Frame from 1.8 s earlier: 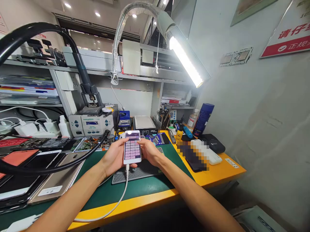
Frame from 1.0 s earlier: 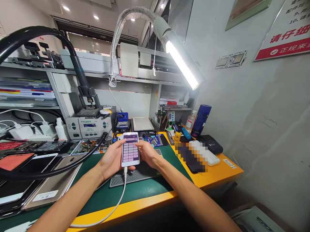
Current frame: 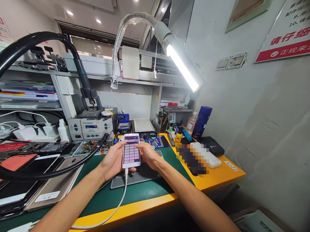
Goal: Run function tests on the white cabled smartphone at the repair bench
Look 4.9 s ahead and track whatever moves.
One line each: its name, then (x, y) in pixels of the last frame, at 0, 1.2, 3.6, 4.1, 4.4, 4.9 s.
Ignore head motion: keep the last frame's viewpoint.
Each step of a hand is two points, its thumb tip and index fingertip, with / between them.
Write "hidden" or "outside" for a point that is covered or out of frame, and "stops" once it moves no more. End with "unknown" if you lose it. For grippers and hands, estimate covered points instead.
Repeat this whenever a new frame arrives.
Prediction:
left hand: (130, 142)/(139, 144) (130, 142)/(139, 145) (122, 137)/(135, 137) (121, 138)/(134, 136) (121, 138)/(135, 137) (123, 137)/(136, 141)

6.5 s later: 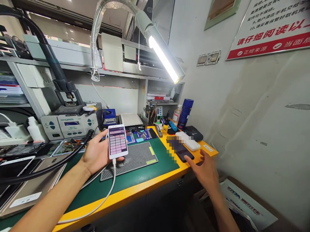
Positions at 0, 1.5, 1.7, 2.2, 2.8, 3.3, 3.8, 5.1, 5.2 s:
left hand: (111, 131)/(124, 134) (110, 131)/(123, 132) (110, 131)/(123, 132) (111, 130)/(126, 134) (107, 128)/(124, 132) (116, 143)/(126, 135) (115, 148)/(125, 138) (117, 149)/(130, 138) (117, 148)/(129, 139)
right hand: (187, 154)/(200, 149) (193, 136)/(201, 132) (193, 136)/(202, 132) (198, 127)/(203, 123) (128, 136)/(123, 132) (130, 148)/(120, 137) (130, 149)/(120, 138) stops

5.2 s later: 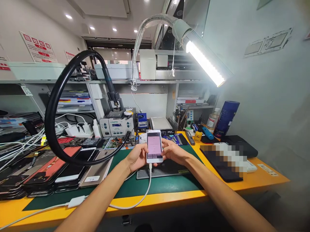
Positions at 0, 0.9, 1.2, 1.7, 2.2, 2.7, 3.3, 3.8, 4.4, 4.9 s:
left hand: (150, 152)/(161, 144) (151, 146)/(160, 142) (150, 145)/(161, 141) (154, 148)/(160, 145) (155, 147)/(161, 144) (152, 148)/(160, 145) (152, 149)/(161, 143) (154, 151)/(159, 146) (156, 154)/(159, 144) (153, 152)/(160, 144)
right hand: (162, 155)/(153, 143) (159, 142)/(153, 142) (163, 133)/(153, 140) (163, 133)/(155, 141) (162, 135)/(154, 141) (162, 135)/(155, 142) (161, 142)/(153, 142) stops

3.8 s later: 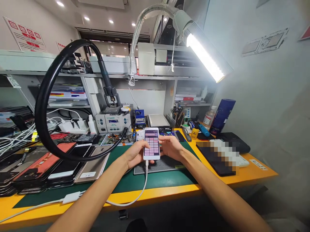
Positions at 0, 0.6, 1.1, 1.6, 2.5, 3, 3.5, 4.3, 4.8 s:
left hand: (152, 147)/(156, 142) (154, 149)/(157, 140) (150, 148)/(157, 140) (150, 148)/(157, 140) (147, 134)/(159, 138) stops

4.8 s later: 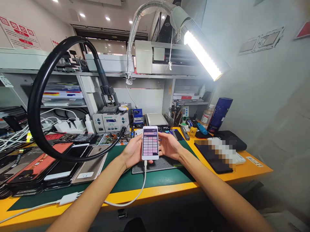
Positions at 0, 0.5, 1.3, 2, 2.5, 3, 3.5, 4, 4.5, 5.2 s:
right hand: (157, 133)/(150, 137) (157, 133)/(149, 137) (156, 139)/(149, 139) (155, 150)/(149, 141) (155, 149)/(149, 140) (156, 146)/(150, 139) (156, 145)/(152, 139) (156, 145)/(150, 139) (156, 144)/(150, 139) (155, 147)/(150, 140)

